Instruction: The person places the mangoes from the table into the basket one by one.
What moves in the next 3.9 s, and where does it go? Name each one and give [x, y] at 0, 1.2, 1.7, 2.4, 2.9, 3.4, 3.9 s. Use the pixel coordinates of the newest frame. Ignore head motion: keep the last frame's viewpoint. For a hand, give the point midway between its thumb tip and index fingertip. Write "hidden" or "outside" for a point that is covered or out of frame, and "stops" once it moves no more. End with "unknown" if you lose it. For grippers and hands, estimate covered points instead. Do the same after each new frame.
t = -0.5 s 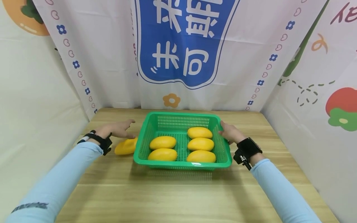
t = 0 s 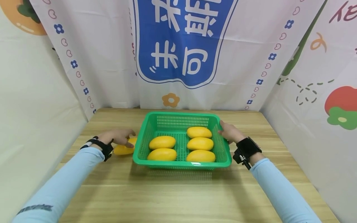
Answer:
yellow mango: [126, 146] [121, 134] [137, 124] [164, 123] [168, 127] [168, 129] [167, 131]
left hand: [131, 141] [123, 130] [139, 121] [165, 121] [168, 125] [168, 125] [166, 129]

